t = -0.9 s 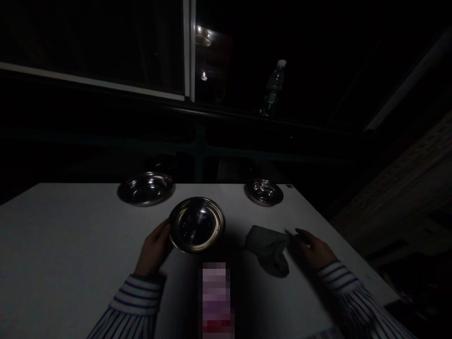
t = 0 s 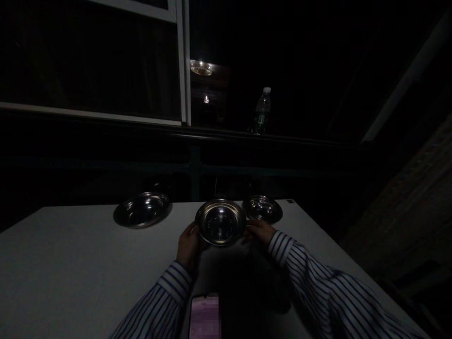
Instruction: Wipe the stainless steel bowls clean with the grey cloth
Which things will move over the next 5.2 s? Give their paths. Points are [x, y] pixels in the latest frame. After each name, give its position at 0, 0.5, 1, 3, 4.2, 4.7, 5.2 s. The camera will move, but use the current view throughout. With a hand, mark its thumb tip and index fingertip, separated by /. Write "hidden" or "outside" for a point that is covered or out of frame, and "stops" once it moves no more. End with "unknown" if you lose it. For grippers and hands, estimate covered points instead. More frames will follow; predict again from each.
stainless steel bowl: [221, 222] [224, 212] [226, 214] [226, 214] [226, 214] [230, 213] [264, 210]
stainless steel bowl: [262, 209] [262, 209] [262, 209] [229, 199] [223, 212] [228, 211] [259, 209]
left hand: [200, 226]/[200, 220] [205, 219]/[204, 216] [202, 209]/[198, 211] [213, 189]/[210, 196] [207, 202]/[202, 215] [213, 200]/[212, 212] [245, 200]/[244, 210]
right hand: [246, 228]/[238, 228] [238, 221]/[237, 220] [255, 212]/[252, 214] [246, 191]/[247, 196] [239, 208]/[240, 214] [244, 208]/[242, 210] [274, 205]/[273, 209]

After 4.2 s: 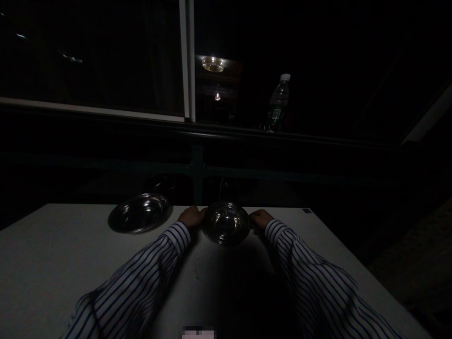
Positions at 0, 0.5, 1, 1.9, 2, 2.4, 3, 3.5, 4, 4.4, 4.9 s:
stainless steel bowl: [226, 232] [234, 228] [277, 226] hidden hidden hidden hidden hidden hidden hidden hidden
stainless steel bowl: [227, 221] [233, 220] [271, 220] [273, 223] stops
grey cloth: hidden hidden [273, 294] [273, 294] [273, 294] [272, 303] [264, 305] [249, 280] [256, 283] [247, 285] [258, 295]
left hand: [209, 209]/[203, 223] [216, 208]/[213, 221] [253, 208]/[252, 220] [255, 218]/[256, 221] [255, 229]/[256, 230] [238, 260]/[240, 258] [255, 271]/[251, 270] [240, 238]/[236, 230] [238, 263]/[235, 256] [232, 267]/[229, 250] [244, 268]/[241, 269]
right hand: [245, 217]/[247, 224] [252, 217]/[249, 220] [288, 215]/[286, 221] [304, 206]/[299, 206] [301, 220]/[293, 221] [290, 292]/[287, 288] [282, 279]/[274, 271] [274, 287]/[272, 279] [272, 264]/[273, 254] [264, 263]/[266, 238] [283, 278]/[279, 272]

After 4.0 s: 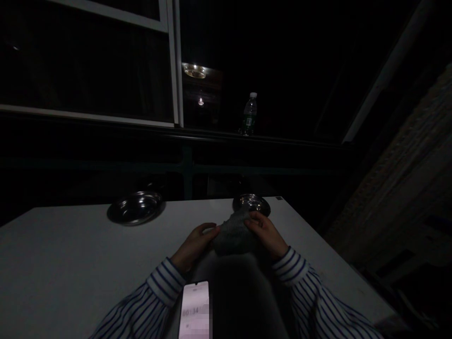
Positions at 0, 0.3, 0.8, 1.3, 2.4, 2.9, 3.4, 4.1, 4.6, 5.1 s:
grey cloth: [235, 235] [230, 242] [236, 242] [238, 251] [235, 270] stops
left hand: [223, 226]/[221, 227] [219, 231]/[217, 224] [227, 227]/[225, 231] [231, 248]/[221, 228] [181, 289]/[186, 278] [178, 308]/[189, 288] [146, 270]/[153, 268] [101, 219]/[106, 217] [107, 218]/[107, 218] [109, 217]/[116, 217]
right hand: [244, 221]/[247, 219] [241, 226]/[244, 213] [253, 231]/[251, 231] [255, 252]/[250, 241] [221, 298]/[213, 284] [204, 304]/[189, 300] [211, 266]/[203, 262] [178, 232]/[176, 229] [161, 207]/[161, 207] [163, 202]/[163, 203]

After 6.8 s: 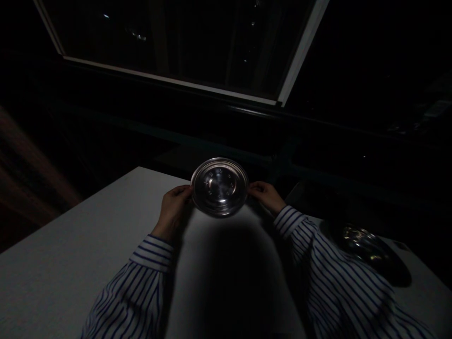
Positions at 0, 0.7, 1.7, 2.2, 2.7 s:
grey cloth: outside outside outside [323, 259] [301, 265]
stainless steel bowl: [220, 186] [281, 236] [288, 259] [306, 263] [303, 272]
left hand: [196, 188]/[194, 188] [255, 226]/[244, 204] [267, 262]/[258, 244] [286, 264]/[277, 236] [274, 257]/[281, 250]
right hand: [245, 190]/[247, 189] [312, 243]/[302, 237] [360, 314]/[354, 313] [347, 301]/[334, 285] [307, 309]/[297, 281]

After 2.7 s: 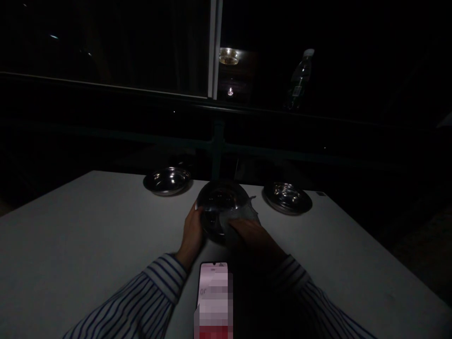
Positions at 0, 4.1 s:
grey cloth: [238, 218] [222, 230]
left hand: [202, 206]/[211, 203] [193, 204]/[205, 207]
right hand: [230, 239]/[226, 223] [214, 249]/[206, 230]

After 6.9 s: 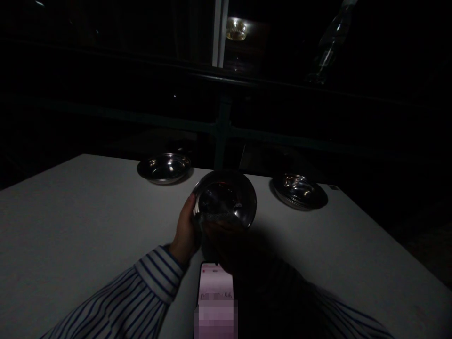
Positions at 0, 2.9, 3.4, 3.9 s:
grey cloth: [218, 225] [222, 216] [231, 218] [225, 217]
right hand: [214, 246]/[202, 232] [211, 248]/[204, 219] [220, 245]/[212, 228] [217, 240]/[209, 223]

